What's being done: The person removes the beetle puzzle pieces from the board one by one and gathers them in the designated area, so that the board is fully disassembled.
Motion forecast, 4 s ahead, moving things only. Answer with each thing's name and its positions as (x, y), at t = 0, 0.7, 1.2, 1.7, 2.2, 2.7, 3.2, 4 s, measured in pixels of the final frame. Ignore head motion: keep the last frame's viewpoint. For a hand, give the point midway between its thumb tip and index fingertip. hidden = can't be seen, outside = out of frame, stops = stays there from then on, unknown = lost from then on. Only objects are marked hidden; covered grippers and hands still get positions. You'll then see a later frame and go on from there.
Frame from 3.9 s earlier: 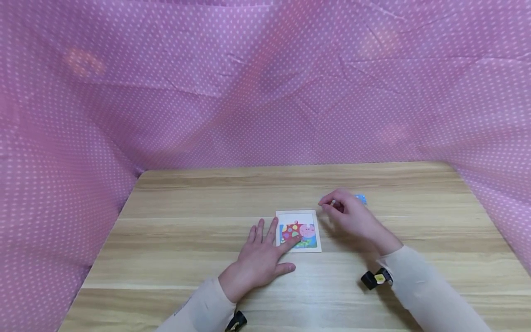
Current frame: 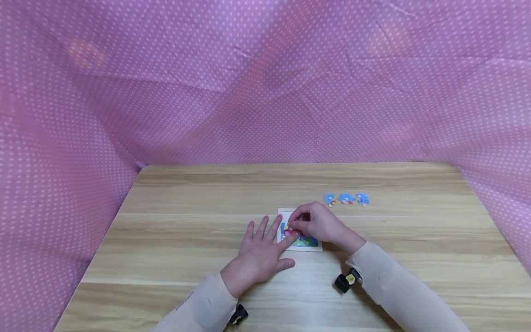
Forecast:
blue-edged red and yellow puzzle piece: (286, 229) (290, 225) (304, 221) (317, 218) (324, 217) (330, 216) stops
right hand: (286, 224) (292, 220) (305, 216) (316, 213) (325, 212) (329, 212) stops

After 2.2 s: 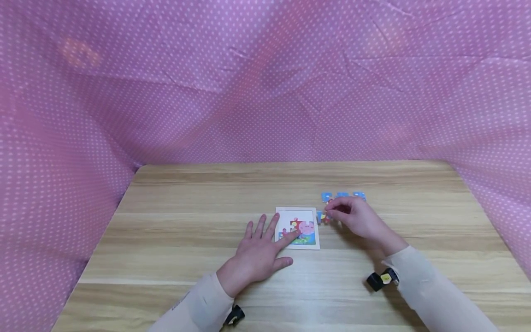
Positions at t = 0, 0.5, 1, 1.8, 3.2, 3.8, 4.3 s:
right hand: (323, 212) (327, 212) (329, 210) (328, 211) (313, 213) (294, 219) (292, 220)

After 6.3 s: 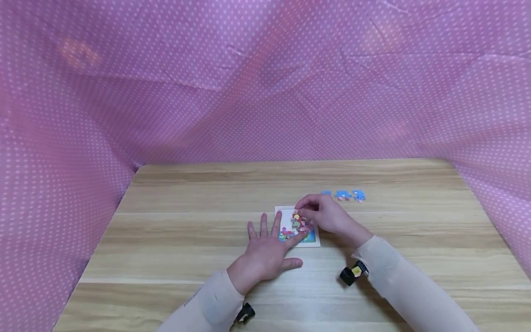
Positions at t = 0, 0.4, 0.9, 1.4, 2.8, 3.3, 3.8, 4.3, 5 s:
red puzzle piece with yellow spot: (297, 220) (304, 217) (316, 215) (326, 214) (344, 212) (345, 212) (345, 211) (344, 212) hidden
right hand: (294, 211) (301, 208) (312, 205) (322, 204) (341, 202) (340, 203) (341, 203) (340, 203) (323, 209)

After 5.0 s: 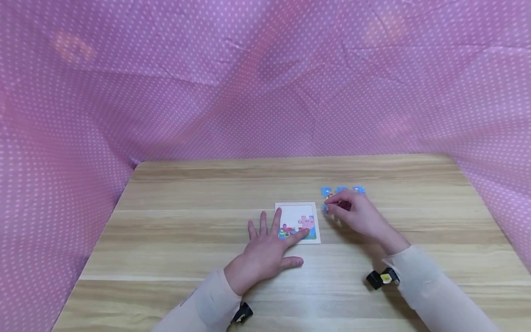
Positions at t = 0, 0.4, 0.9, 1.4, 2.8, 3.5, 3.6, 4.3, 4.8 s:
pink beetle face puzzle piece: (307, 221) (307, 221) (307, 221) (304, 223) (305, 222) (305, 222) (307, 222) (317, 219) (326, 216)
right hand: (323, 206) (312, 211) (302, 217) (301, 217) (301, 219) (302, 219) (303, 219) (314, 215) (322, 211)

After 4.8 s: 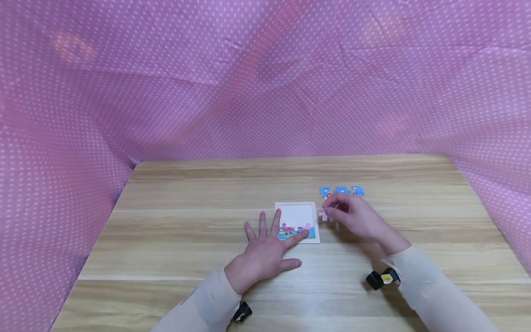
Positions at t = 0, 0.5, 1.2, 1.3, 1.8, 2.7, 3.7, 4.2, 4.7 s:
pink beetle face puzzle piece: (324, 215) (337, 211) (352, 207) (355, 207) (360, 206) stops
right hand: (321, 211) (333, 207) (349, 203) (350, 202) (354, 201) (353, 201) (352, 199) (339, 200) (305, 209)

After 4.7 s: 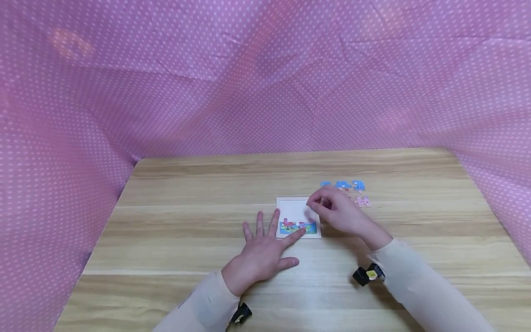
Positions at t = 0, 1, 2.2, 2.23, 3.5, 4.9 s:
blue-green corner puzzle piece with pink tab: (286, 227) (286, 227) (286, 228) (286, 227) (286, 228) (311, 222)
right hand: (306, 205) (284, 217) (283, 218) (283, 218) (281, 222) (305, 214)

